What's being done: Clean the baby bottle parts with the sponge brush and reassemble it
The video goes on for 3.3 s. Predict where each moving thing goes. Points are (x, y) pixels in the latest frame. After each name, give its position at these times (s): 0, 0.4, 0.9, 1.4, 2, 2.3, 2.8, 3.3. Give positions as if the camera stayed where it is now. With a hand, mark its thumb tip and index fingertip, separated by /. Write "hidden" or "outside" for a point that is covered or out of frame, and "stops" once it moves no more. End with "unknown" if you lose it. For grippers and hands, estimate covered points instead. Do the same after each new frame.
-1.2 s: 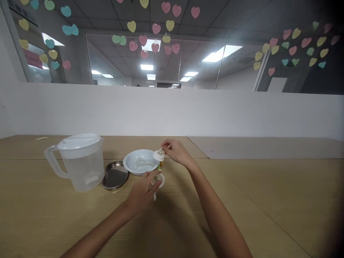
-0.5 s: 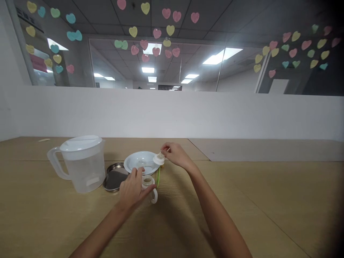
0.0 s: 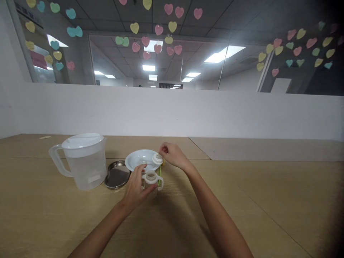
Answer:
white bottle collar ring: (157, 160) (140, 167) (138, 168) (136, 166) (138, 166) (138, 165) (128, 160) (136, 167)
clear silicone nipple: (159, 156) (143, 163) (142, 163) (140, 163) (141, 163) (141, 163) (147, 155) (148, 164)
left hand: (153, 182)/(147, 165) (143, 172)/(140, 161) (140, 173)/(139, 161) (138, 172)/(135, 160) (138, 172)/(136, 161) (138, 172)/(136, 161) (130, 165)/(125, 157) (137, 168)/(137, 164)
right hand: (161, 152)/(160, 152) (145, 163)/(143, 160) (142, 165)/(140, 166) (142, 164)/(137, 162) (142, 163)/(138, 160) (140, 162)/(139, 160) (147, 150)/(149, 151) (153, 165)/(149, 165)

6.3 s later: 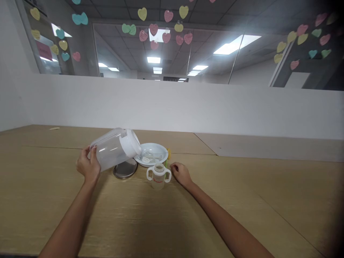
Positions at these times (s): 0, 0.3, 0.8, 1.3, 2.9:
clear plastic pitcher with white lid: hidden (119, 151) (119, 151) (119, 152) (97, 150)
right hand: (173, 167)/(170, 168) (167, 172)/(163, 170) (167, 173)/(165, 172) (166, 173)/(165, 172) (166, 173)/(164, 168)

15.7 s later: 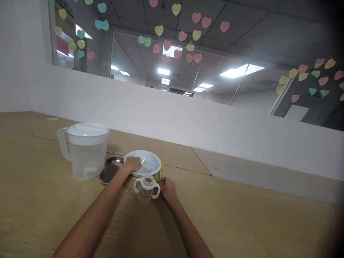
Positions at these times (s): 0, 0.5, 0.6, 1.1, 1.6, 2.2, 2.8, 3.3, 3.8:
yellow sponge brush with green handle: (161, 171) (161, 171) (161, 171) (161, 171) (161, 170) (177, 152) (166, 156) (164, 159) (166, 155)
clear bottle straw with weighted tip: (146, 168) (146, 168) (146, 168) (146, 169) (144, 165) (150, 144) (156, 144) (155, 143) (151, 137)
left hand: (141, 164)/(139, 162) (141, 165)/(138, 164) (142, 165)/(139, 164) (146, 165)/(142, 163) (139, 166)/(140, 162) (144, 144)/(150, 144) (159, 144)/(157, 149) (157, 144)/(155, 146) (153, 140)/(153, 139)
right hand: (159, 183)/(159, 185) (160, 181)/(159, 183) (159, 181)/(159, 183) (160, 182)/(159, 185) (160, 182)/(159, 183) (171, 170)/(172, 165) (164, 177)/(162, 168) (166, 178)/(163, 169) (167, 175)/(163, 166)

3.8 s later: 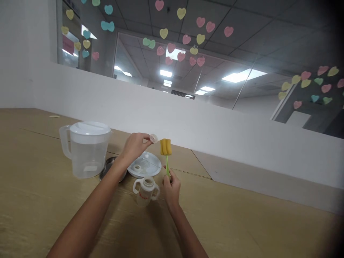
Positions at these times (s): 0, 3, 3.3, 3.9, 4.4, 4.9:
clear silicone nipple: (147, 163) hidden (147, 164) (145, 143) (146, 146) (139, 144)
yellow sponge brush with green handle: (167, 157) (166, 157) (167, 158) (156, 163) (153, 166) (152, 164)
clear bottle straw with weighted tip: (152, 138) (112, 173) stops
left hand: (154, 141)/(154, 141) (151, 170)/(150, 167) (150, 165)/(148, 163) (147, 133)/(145, 136) (151, 141)/(149, 145) (140, 146)/(142, 142)
right hand: (166, 177)/(163, 167) (167, 176)/(163, 170) (167, 176)/(163, 171) (163, 178)/(159, 173) (160, 178)/(160, 175) (161, 177)/(160, 176)

